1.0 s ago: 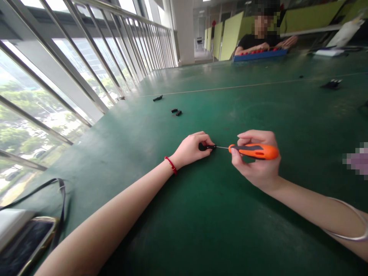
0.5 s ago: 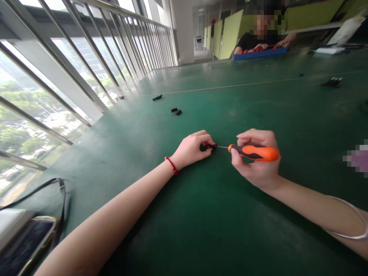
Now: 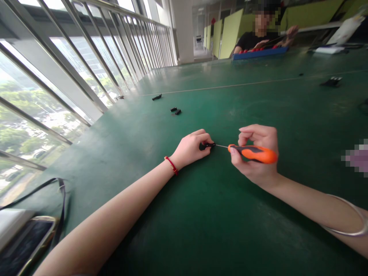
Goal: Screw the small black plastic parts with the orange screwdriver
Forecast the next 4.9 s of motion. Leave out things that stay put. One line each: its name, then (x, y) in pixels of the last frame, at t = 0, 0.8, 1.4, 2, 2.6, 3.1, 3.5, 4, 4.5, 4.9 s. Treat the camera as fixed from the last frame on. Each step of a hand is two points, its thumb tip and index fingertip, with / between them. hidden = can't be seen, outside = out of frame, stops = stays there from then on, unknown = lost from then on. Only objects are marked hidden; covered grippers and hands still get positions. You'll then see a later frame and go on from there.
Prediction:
orange and gray screwdriver: (252, 153) (258, 155) (249, 146) (247, 147) (247, 148) stops
left hand: (208, 148)/(211, 147) (209, 147)/(210, 146) (216, 149)/(219, 149) (221, 151)/(219, 152) (204, 137)/(205, 139) (206, 141)/(205, 142) (205, 141)/(205, 143) (205, 140)/(204, 143) (205, 140)/(206, 141) (205, 142)/(208, 141)
right hand: (230, 149)/(239, 133) (233, 140)/(233, 146) (229, 138)/(229, 142) (227, 140)/(228, 145) (227, 141)/(228, 146) (227, 142)/(228, 147) (227, 143)/(227, 147) (226, 144)/(227, 148) (226, 144)/(227, 148) (228, 144)/(228, 142)

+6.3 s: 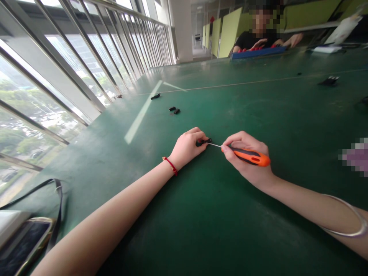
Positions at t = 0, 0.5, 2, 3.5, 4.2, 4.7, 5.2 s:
orange and gray screwdriver: (244, 155) (241, 149) (241, 148) (244, 147) (238, 145) (240, 159) (240, 159)
right hand: (222, 148)/(227, 149) (224, 150)/(230, 140) (226, 151)/(232, 138) (226, 149)/(231, 133) (225, 152)/(231, 134) (221, 154)/(225, 140) (222, 154)/(223, 147)

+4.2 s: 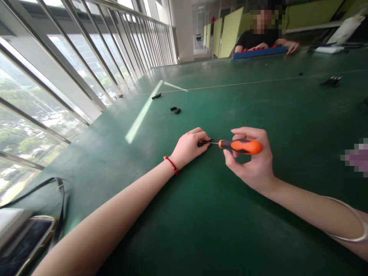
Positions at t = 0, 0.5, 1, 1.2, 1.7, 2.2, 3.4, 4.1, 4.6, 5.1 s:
orange and gray screwdriver: (239, 146) (241, 160) (242, 160) (243, 149) (243, 159) (242, 158) (247, 159) (232, 138) (227, 142) (228, 143)
small black plastic part: (205, 142) (205, 142) (205, 142) (205, 142) (205, 142) (205, 142) (206, 143) (207, 143) (213, 143) (213, 144)
left hand: (207, 145)/(209, 144) (207, 145)/(209, 144) (206, 145)/(209, 144) (207, 145)/(209, 144) (206, 145)/(210, 144) (207, 145)/(209, 144) (206, 145)/(210, 145) (210, 145)/(212, 145) (214, 146)/(216, 144) (215, 147)/(217, 145)
right hand: (226, 152)/(232, 134) (222, 154)/(226, 141) (223, 154)/(224, 147) (225, 152)/(235, 134) (223, 153)/(225, 148) (224, 152)/(225, 149) (227, 151)/(226, 155) (223, 142)/(222, 138) (221, 147)/(218, 143) (221, 148)/(218, 144)

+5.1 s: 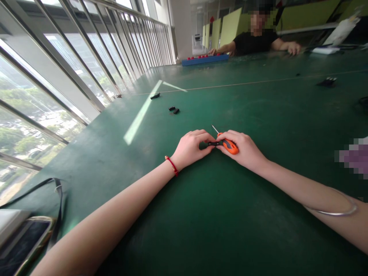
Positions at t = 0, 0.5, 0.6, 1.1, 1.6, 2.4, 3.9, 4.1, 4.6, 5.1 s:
orange and gray screwdriver: (226, 143) (225, 144) (225, 145) (225, 156) (230, 158) (229, 159) (232, 160) stops
small black plastic part: (212, 143) (211, 144) (211, 146) (206, 156) (212, 160) (94, 167) (100, 163) (100, 162) (99, 163) (96, 163)
left hand: (214, 147)/(215, 145) (212, 147)/(215, 146) (212, 148)/(216, 147) (210, 158)/(213, 157) (210, 164)/(212, 163) (101, 169)/(102, 168) (98, 165)/(97, 160) stops
right hand: (219, 148)/(216, 144) (218, 148)/(216, 145) (219, 149)/(216, 146) (218, 159)/(215, 156) (223, 161)/(219, 158) (224, 163)/(218, 160) (225, 164)/(222, 161) stops

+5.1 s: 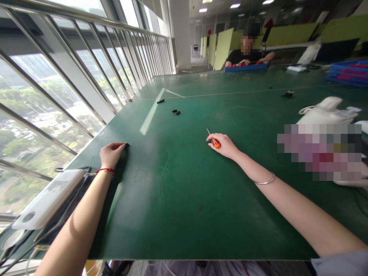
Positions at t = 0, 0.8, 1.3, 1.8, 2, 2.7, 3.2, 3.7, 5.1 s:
orange and gray screwdriver: (214, 141) (214, 141) (226, 142) (224, 142) (225, 142) (229, 144) (229, 139) (229, 145) (228, 141)
small black plastic part: (125, 145) (130, 145) (193, 139) (199, 140) stops
left hand: (126, 146)/(124, 145) (133, 146)/(131, 144) (198, 142)/(197, 139) (203, 141)/(205, 141) stops
right hand: (210, 145)/(208, 143) (207, 145)/(207, 143) (218, 138)/(215, 141) (217, 142)/(218, 138) (218, 142)/(220, 139) (219, 141)/(221, 143) (219, 142)/(225, 133) (218, 143)/(220, 140) (219, 145)/(224, 133)

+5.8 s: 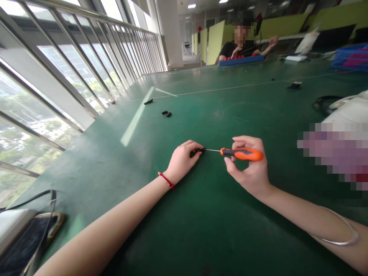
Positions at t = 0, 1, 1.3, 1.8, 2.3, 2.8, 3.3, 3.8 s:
orange and gray screwdriver: (240, 154) (238, 164) (240, 165) (237, 155) (239, 166) (238, 165) (240, 160) (240, 166)
right hand: (226, 159)/(235, 142) (224, 159)/(225, 155) (224, 159)/(226, 156) (225, 159)/(229, 146) (223, 161)/(226, 147) (223, 161)/(224, 151) (226, 160)/(232, 144) (223, 160)/(225, 151)

